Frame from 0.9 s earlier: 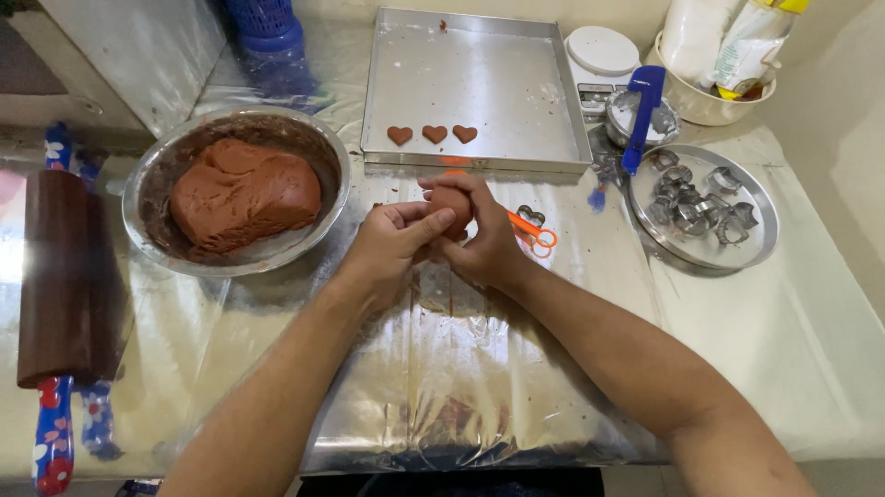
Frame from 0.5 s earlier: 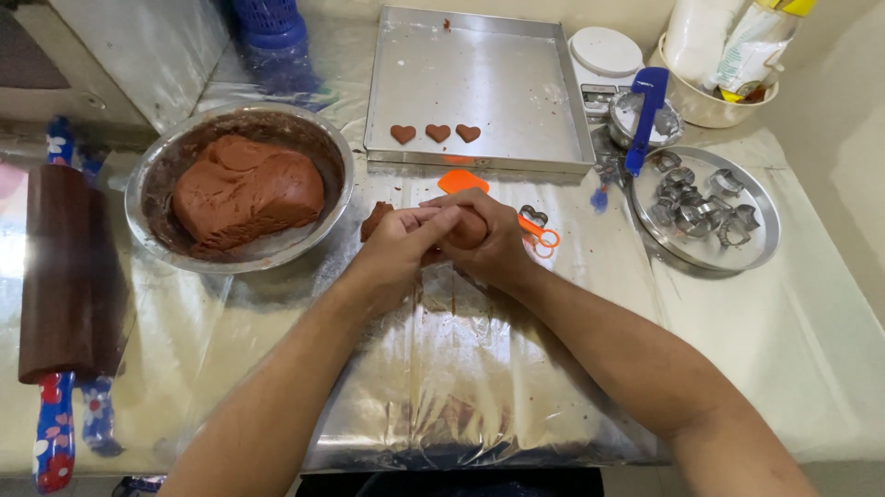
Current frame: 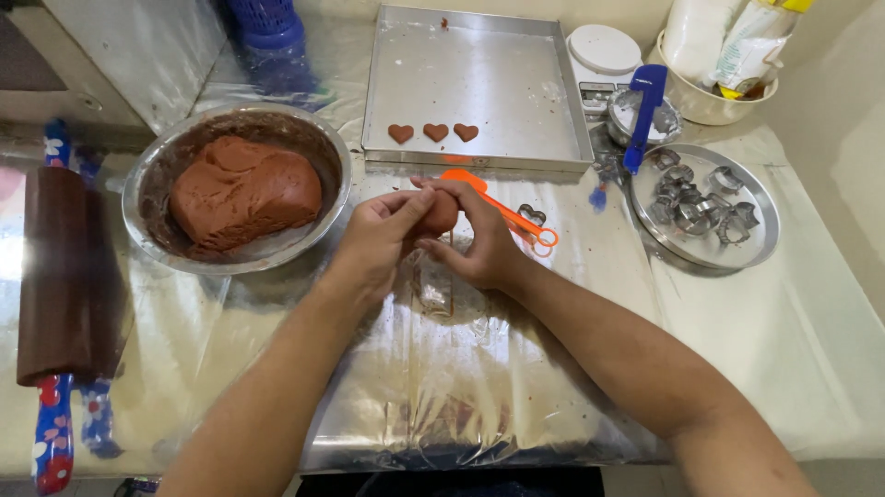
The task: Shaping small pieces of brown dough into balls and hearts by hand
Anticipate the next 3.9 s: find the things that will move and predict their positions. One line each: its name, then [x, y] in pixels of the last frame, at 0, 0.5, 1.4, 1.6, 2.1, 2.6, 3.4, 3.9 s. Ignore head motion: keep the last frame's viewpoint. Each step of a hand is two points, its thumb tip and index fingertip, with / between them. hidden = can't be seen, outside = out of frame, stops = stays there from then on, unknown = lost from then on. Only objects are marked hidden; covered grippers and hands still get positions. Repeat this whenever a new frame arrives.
small brown dough ball: [436, 213] [457, 228] [452, 231] [457, 230] [447, 228] [438, 238] [411, 240] [424, 221]
left hand: [430, 187]/[436, 200] [473, 227]/[468, 222] [478, 237]/[468, 228] [476, 242]/[465, 229] [476, 233]/[465, 226] [451, 211]/[447, 232] [404, 178]/[416, 225] [396, 180]/[433, 202]
right hand: [413, 243]/[424, 181] [420, 244]/[438, 219] [413, 236]/[416, 214] [420, 233]/[424, 213] [416, 236]/[419, 198] [408, 248]/[412, 214] [419, 271]/[419, 205] [410, 241]/[416, 194]

